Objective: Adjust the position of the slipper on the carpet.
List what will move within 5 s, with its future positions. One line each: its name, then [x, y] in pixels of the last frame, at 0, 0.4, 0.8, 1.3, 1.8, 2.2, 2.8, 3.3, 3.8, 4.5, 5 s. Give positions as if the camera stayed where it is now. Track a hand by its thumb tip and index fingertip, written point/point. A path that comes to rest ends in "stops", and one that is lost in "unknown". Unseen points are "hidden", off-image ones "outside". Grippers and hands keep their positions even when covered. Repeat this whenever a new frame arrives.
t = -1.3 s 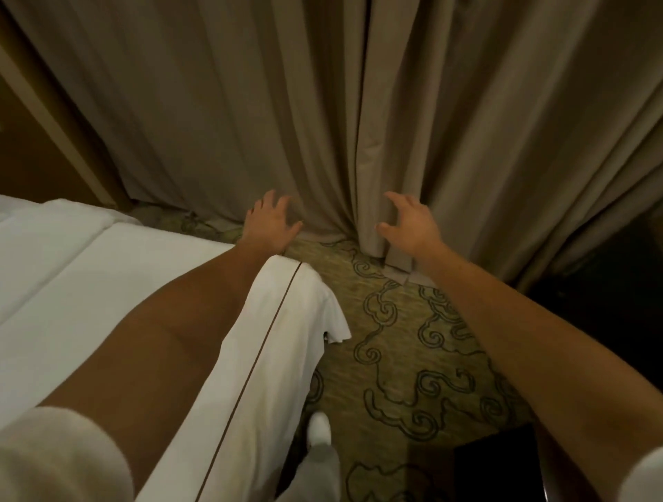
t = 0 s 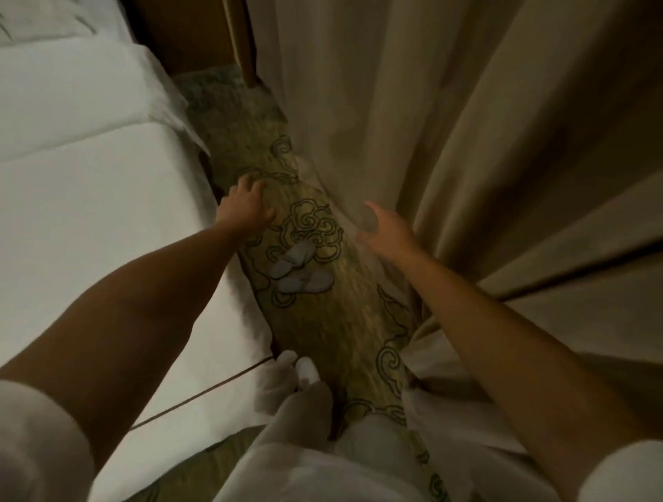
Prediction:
gray fabric slipper: [293, 259] [293, 259] [293, 259] [293, 259] [293, 258] [281, 254] [279, 254] [280, 252] [278, 251] [278, 236] [278, 236]
gray fabric slipper: [306, 282] [306, 282] [306, 282] [306, 282] [305, 281] [294, 270] [293, 270] [294, 270] [290, 268] [292, 251] [290, 252]
left hand: [276, 212]/[263, 184] [281, 216]/[268, 199] [286, 249]/[276, 239] [292, 274]/[286, 263] [289, 273]/[283, 255] [275, 266]/[273, 250] [273, 269]/[267, 263] [282, 263]/[277, 257] [276, 256]/[273, 253] [280, 250]/[276, 243] [278, 256]/[272, 247]
right hand: [357, 232]/[367, 201] [308, 231]/[312, 212] [300, 252]/[304, 242] [309, 283]/[305, 266] [320, 292]/[315, 271] [308, 279]/[304, 262] [307, 272]/[296, 259] [307, 280]/[297, 261] [300, 278]/[292, 259] [304, 260]/[300, 242] [302, 260]/[295, 246]

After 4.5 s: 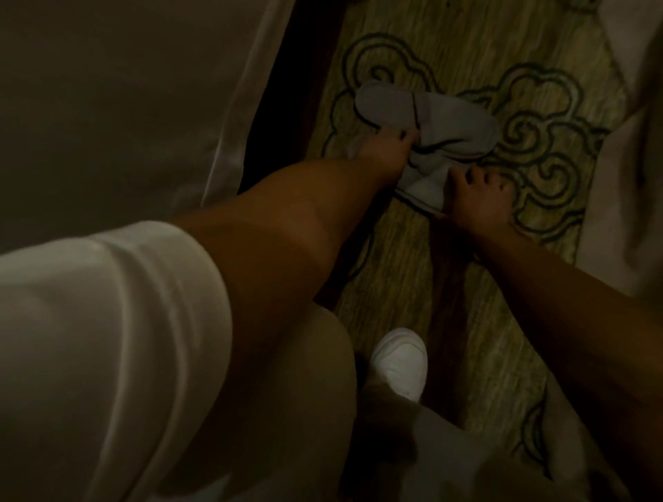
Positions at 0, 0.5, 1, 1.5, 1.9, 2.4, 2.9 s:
gray fabric slipper: [427, 181] [422, 182] [413, 174] [416, 173] stops
left hand: [403, 157]/[407, 132] [389, 167]/[393, 136] [397, 159]/[403, 123] [400, 170]/[404, 120] [383, 165]/[383, 135] [378, 159]/[375, 127] [371, 169]/[363, 127]
right hand: [434, 220]/[460, 174] [431, 218]/[443, 173] [414, 202]/[429, 153] [417, 196]/[433, 153] [431, 192]/[451, 145] [427, 221]/[483, 188] [445, 211]/[475, 185]

